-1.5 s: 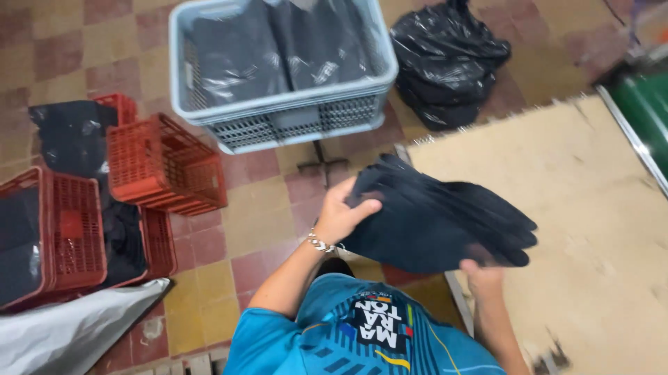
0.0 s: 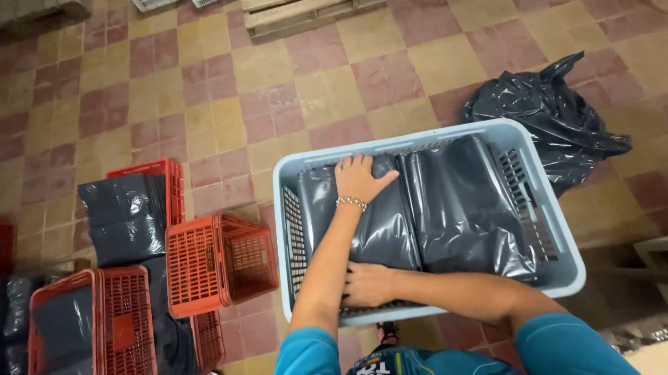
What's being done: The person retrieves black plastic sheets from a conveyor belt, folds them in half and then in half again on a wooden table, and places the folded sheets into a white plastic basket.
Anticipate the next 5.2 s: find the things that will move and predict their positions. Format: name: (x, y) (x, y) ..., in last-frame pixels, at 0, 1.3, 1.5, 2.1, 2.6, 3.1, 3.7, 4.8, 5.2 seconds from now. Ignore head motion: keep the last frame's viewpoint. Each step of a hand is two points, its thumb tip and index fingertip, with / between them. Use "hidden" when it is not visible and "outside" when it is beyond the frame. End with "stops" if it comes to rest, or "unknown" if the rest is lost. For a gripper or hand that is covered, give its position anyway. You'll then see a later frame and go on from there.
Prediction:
black plastic sheet: (360, 224) (401, 268) (434, 311) outside outside hidden hidden hidden hidden
left hand: (397, 173)/(370, 160) (409, 174)/(383, 155) (430, 185)/(422, 163) outside outside outside outside outside outside
right hand: (345, 304)/(342, 304) (455, 347)/(439, 341) outside outside outside outside outside outside outside

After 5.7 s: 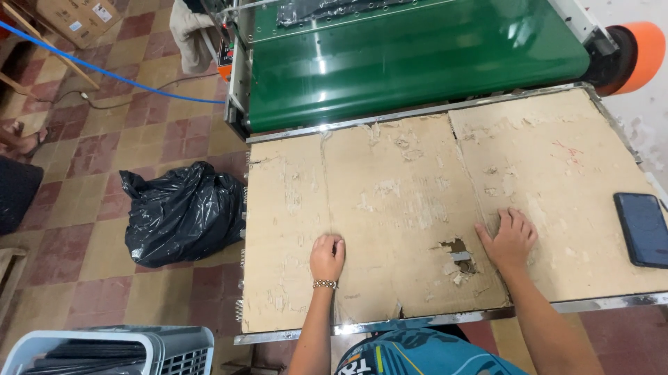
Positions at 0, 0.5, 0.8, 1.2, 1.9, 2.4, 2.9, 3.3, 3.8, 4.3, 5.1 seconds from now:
black plastic sheet: (344, 8) (344, 8) (354, 19) (367, 34) (389, 59) (427, 93) (388, 247) (401, 180) (401, 179) (392, 203) (408, 172)
left hand: (342, 240)/(341, 243) (344, 231)/(343, 233) (367, 188)/(366, 189) (372, 145)/(371, 150) (336, 128)/(344, 127) (339, 194)/(336, 189) unknown
right hand: (476, 222)/(501, 209) (475, 222)/(501, 210) (475, 223)/(501, 210) (477, 224)/(502, 210) (478, 225)/(502, 208) (489, 204)/(524, 184) (562, 306)/(549, 302) (536, 210)/(525, 217) (533, 248)/(540, 256) (495, 229)/(495, 202) (478, 130)/(493, 127)

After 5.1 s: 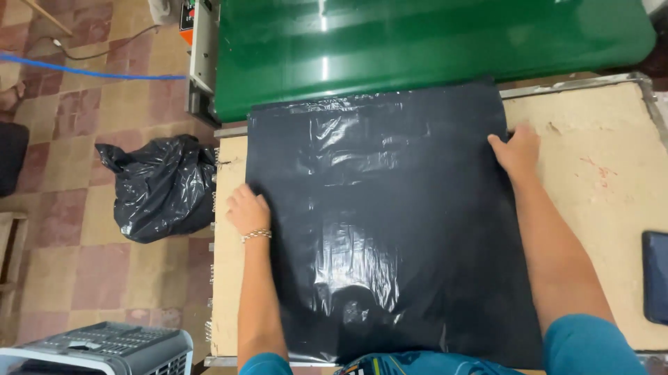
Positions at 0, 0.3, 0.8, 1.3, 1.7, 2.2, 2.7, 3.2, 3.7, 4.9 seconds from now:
black plastic sheet: (386, 224) (385, 217) (395, 255) (384, 261) (377, 255) (379, 242) (382, 269) (382, 272) (382, 267) (398, 281)
left hand: (265, 197)/(252, 192) (345, 188)/(332, 166) (236, 173)/(277, 171) (260, 186)/(240, 180) (299, 189)/(287, 168) (216, 193)/(219, 192) (246, 317)/(250, 317) (312, 314)/(302, 297) (291, 285)/(266, 266) (339, 348)/(329, 345)
right hand: (489, 136)/(509, 132) (473, 126)/(497, 120) (506, 171)/(504, 166) (516, 195)/(497, 186) (434, 187)/(441, 159) (524, 159)/(521, 156) (526, 311)/(525, 318) (434, 307)/(443, 286) (451, 276)/(477, 247) (337, 351)/(333, 324)

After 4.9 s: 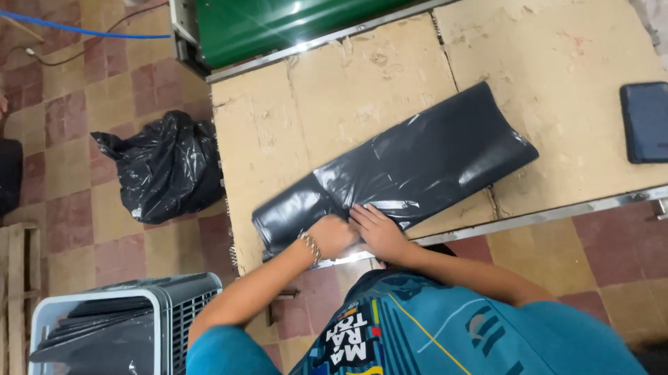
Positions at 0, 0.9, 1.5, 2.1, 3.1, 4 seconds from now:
black plastic sheet: (402, 172) (462, 167) (474, 186) (286, 265) outside (116, 338)
left hand: (357, 242)/(348, 242) (390, 164)/(379, 169) (459, 163)/(454, 153) (248, 356)/(226, 363) outside (40, 352)/(61, 337)
right hand: (355, 247)/(348, 221) (456, 222)/(450, 224) (517, 178)/(524, 167) (322, 230)/(312, 213) (121, 347)/(92, 343) (178, 330)/(137, 302)

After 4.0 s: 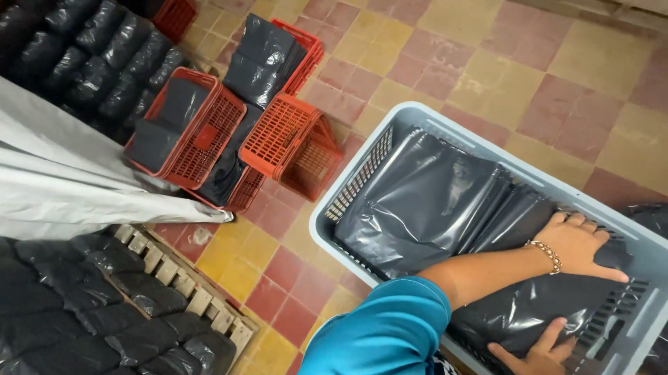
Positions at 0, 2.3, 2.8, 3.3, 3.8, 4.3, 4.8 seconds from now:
black plastic sheet: (543, 281) (544, 265) stops
left hand: (625, 279)/(603, 241) outside outside outside outside outside outside

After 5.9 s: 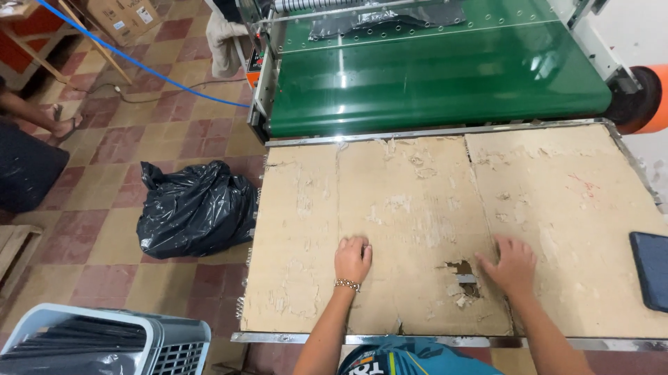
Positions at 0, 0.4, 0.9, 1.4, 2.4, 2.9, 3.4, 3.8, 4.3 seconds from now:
black plastic sheet: (386, 20) (386, 20) (386, 20) (386, 20) (502, 301) (466, 223) (438, 191) (440, 206) (447, 219)
left hand: (370, 246)/(367, 245) (382, 231)/(377, 233) (385, 164)/(383, 169) (365, 130)/(374, 137) outside (340, 153)/(326, 152) (312, 260)/(298, 268) (298, 279)/(295, 294) (299, 305)/(296, 310)
right hand: (475, 253)/(495, 236) (479, 238)/(505, 223) (483, 238)/(505, 222) (482, 238)/(504, 220) (602, 329)/(590, 314) (610, 262)/(602, 257) (553, 266)/(561, 265) (573, 300)/(578, 309) (585, 327)/(588, 333)

